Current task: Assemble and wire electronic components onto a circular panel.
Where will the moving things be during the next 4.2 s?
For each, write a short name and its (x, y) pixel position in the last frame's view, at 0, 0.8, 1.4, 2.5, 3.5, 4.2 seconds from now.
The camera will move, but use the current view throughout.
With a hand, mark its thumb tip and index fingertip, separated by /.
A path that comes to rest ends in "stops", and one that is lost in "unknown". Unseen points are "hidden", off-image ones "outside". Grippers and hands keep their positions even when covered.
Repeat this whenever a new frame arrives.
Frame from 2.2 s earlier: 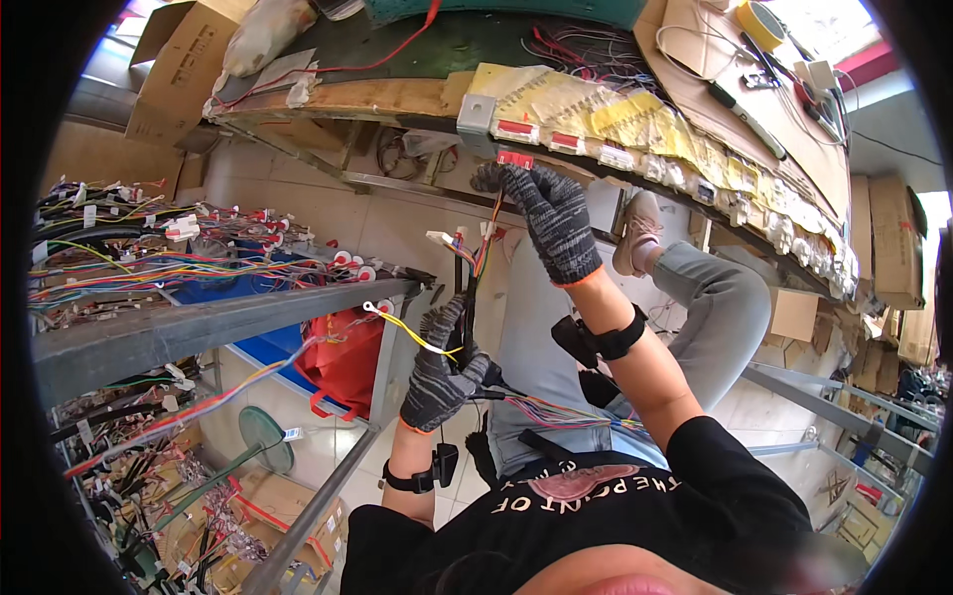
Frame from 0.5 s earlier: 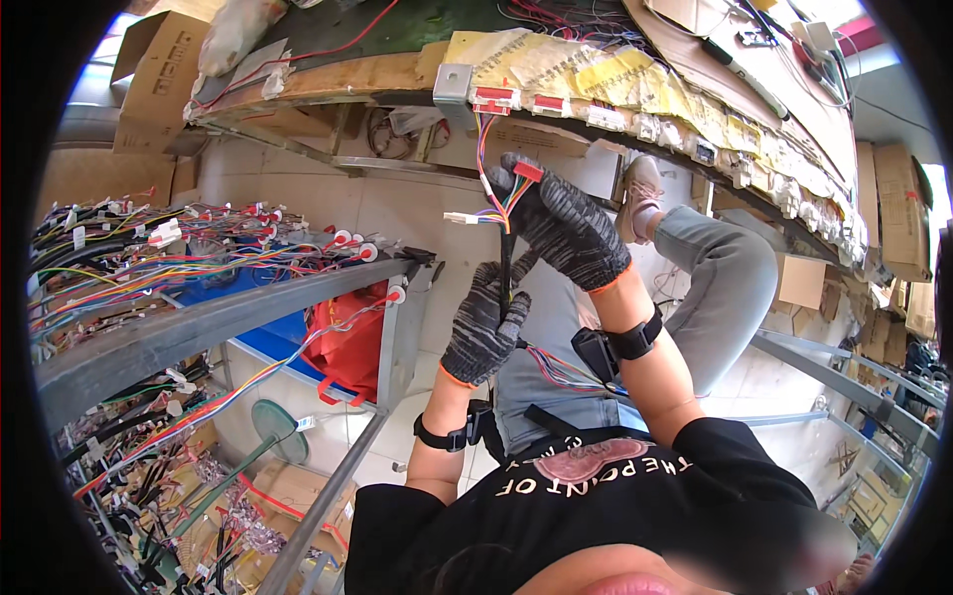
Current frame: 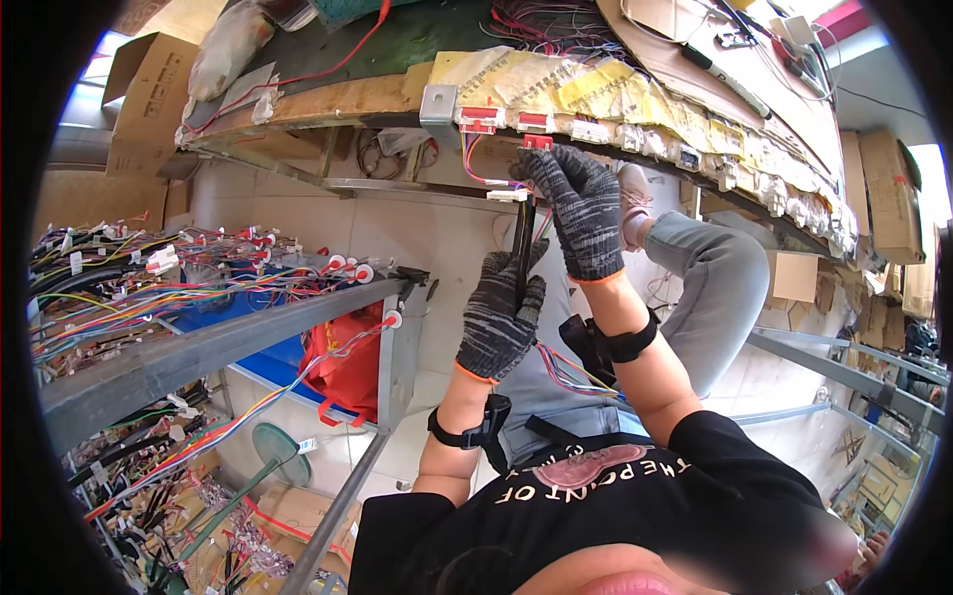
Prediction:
multicolored wire harness with connectors: (521, 297) (533, 302) (524, 293) (536, 290) (578, 272) (601, 269)
left hand: (535, 285)/(538, 257) (541, 281)/(539, 251) (537, 274)/(546, 246) (555, 278)/(561, 242) (529, 253)/(515, 211) (498, 74)/(449, 17)
right hand: (536, 161)/(524, 157) (523, 182)/(526, 155) (584, 153)/(568, 157) (604, 191)/(605, 184) (605, 169)/(597, 168) (656, 192)/(638, 182)

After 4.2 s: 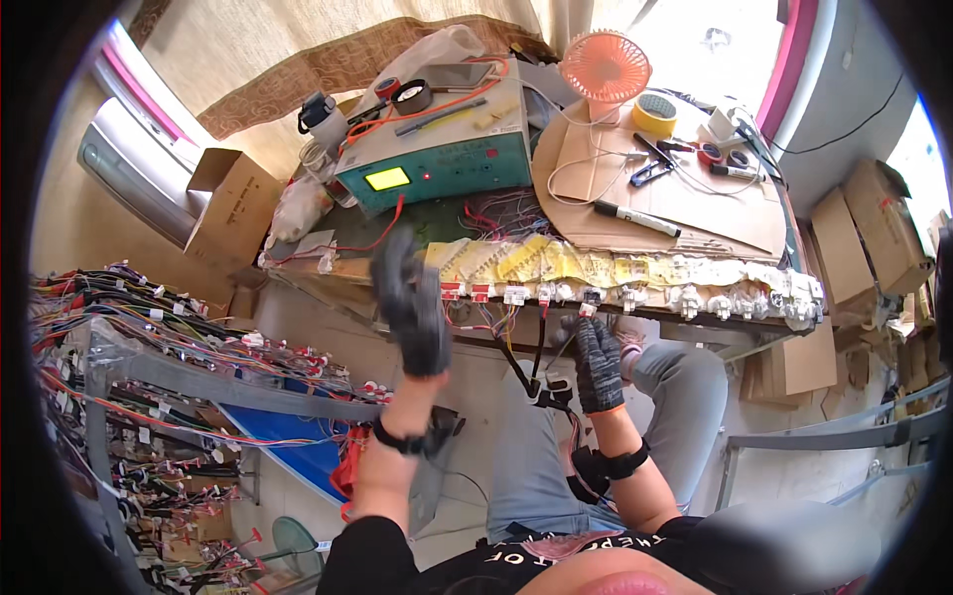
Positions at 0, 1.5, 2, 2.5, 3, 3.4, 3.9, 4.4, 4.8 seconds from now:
multicolored wire harness with connectors: (548, 393) (539, 391) (544, 384) (543, 383) (545, 388) (551, 384) (557, 397) (571, 482) (589, 489)
left hand: (428, 270)/(403, 237) (446, 44)/(454, 53) (423, 290)/(368, 247) (497, 404)/(485, 383) (455, 423)/(453, 409) (474, 401)/(476, 386) (470, 311)/(471, 303) (489, 417)/(497, 369) (614, 556)/(612, 567)
right hand: (581, 326)/(567, 321) (571, 347)/(558, 349) (577, 332)/(565, 336) (576, 329)/(562, 334) (585, 324)/(570, 328) (592, 317)/(577, 322) (660, 360)/(653, 362) (685, 519)/(686, 512) (696, 501)/(708, 489)

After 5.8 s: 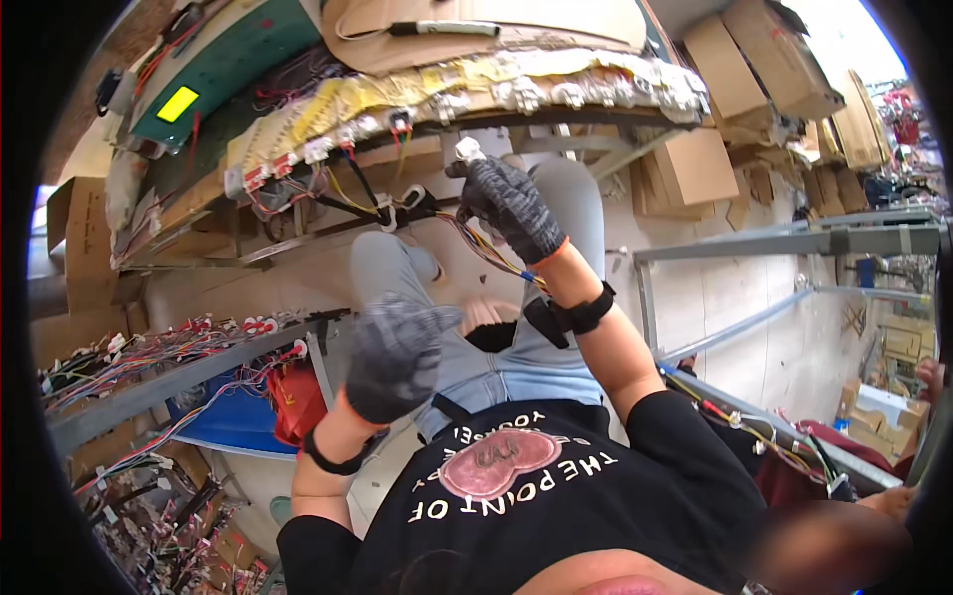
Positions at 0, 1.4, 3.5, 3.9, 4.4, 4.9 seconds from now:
multicolored wire harness with connectors: (484, 245) (499, 228) (533, 201) (536, 196) (538, 189) (461, 218)
left hand: (428, 353)/(437, 325) (552, 272)/(569, 249) (502, 137)/(530, 160) (517, 121)/(545, 147) (529, 113)/(546, 138) (584, 250)/(558, 228)
right hand: (471, 197)/(460, 179) (534, 153)/(526, 149) (582, 141)/(597, 116) (581, 126)/(581, 110) (646, 182)/(609, 164) (517, 295)/(517, 261)

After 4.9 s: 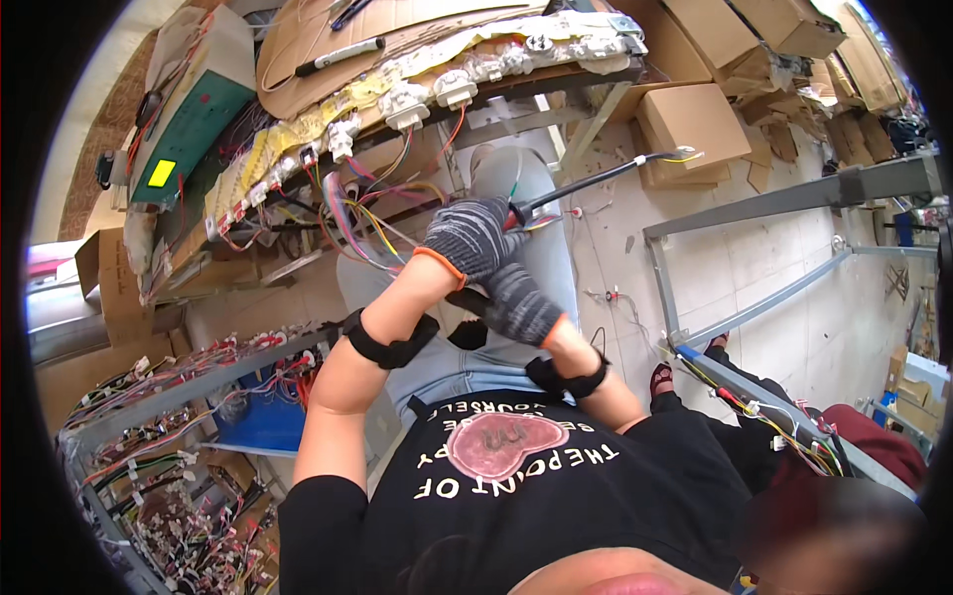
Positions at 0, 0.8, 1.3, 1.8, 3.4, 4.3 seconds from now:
multicolored wire harness with connectors: (410, 223) (412, 200) (410, 183) (403, 188) (484, 241) (490, 179)
left hand: (526, 240)/(500, 220) (521, 199)/(511, 178) (520, 155)/(482, 123) (516, 154)/(501, 113) (657, 242)/(666, 232) (560, 208)/(571, 198)
right hand: (456, 295)/(455, 261) (516, 181)/(515, 152) (534, 111)/(537, 102) (528, 109)/(535, 95) (690, 203)/(610, 181) (670, 83)/(647, 95)

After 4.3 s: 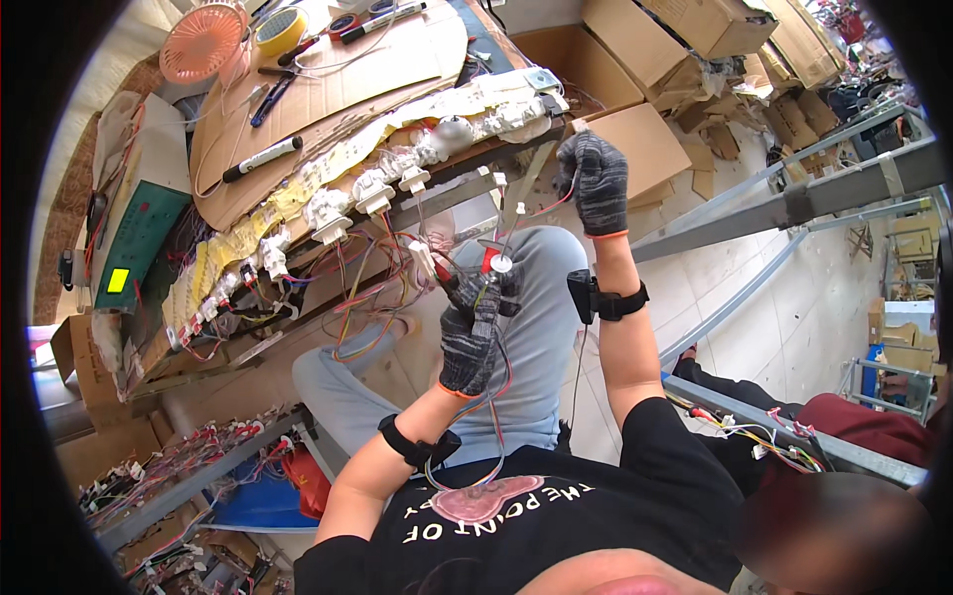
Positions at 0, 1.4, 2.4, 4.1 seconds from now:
multicolored wire harness with connectors: (417, 275) (404, 266) (412, 251) (406, 252)
left hand: (490, 291)/(500, 277) (463, 265)/(476, 250) (501, 237)/(507, 225) (483, 224)/(489, 222)
right hand: (585, 137)/(563, 154) (538, 148)/(524, 156) (510, 154)/(498, 154) (516, 147)/(516, 152)

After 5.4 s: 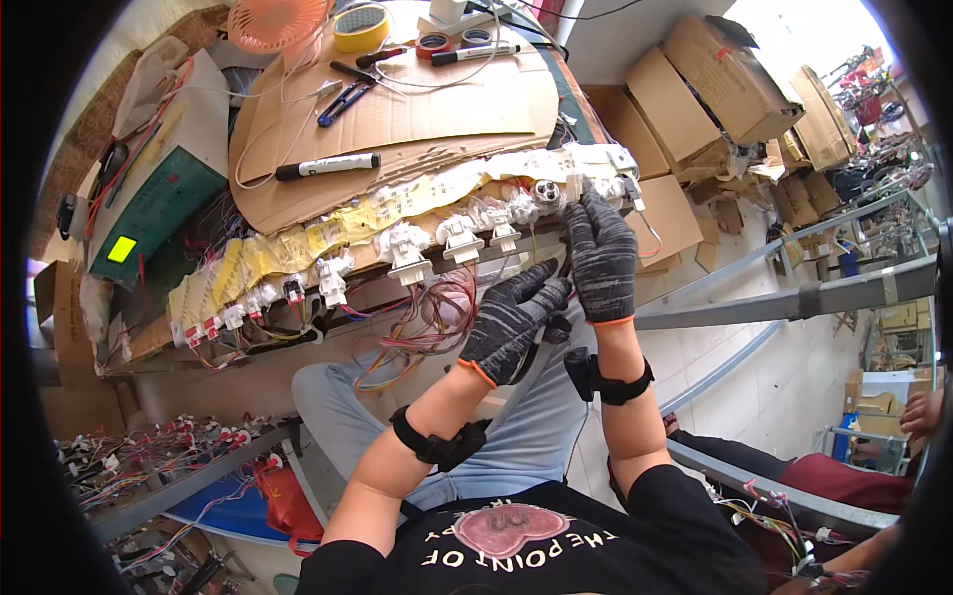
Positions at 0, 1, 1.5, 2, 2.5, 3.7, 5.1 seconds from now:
multicolored wire harness with connectors: (447, 309) (446, 322) (413, 328) (418, 339) (418, 329) (385, 360) (417, 323)
black and white marker pen: (329, 165) (329, 165) (329, 165) (329, 165) (329, 165) hidden (278, 201)
left hand: (557, 289)/(559, 272) (491, 379)/(504, 362) (261, 328)/(267, 319) (306, 327)/(299, 313) (295, 311)/(295, 316) (330, 246)/(336, 225) (252, 231)/(251, 210)
right hand: (574, 213)/(579, 193) (584, 178)/(578, 154) (557, 165)/(565, 163) (571, 175)/(572, 153) (567, 195)/(573, 153) (399, 314)/(389, 320) (279, 349)/(300, 350)

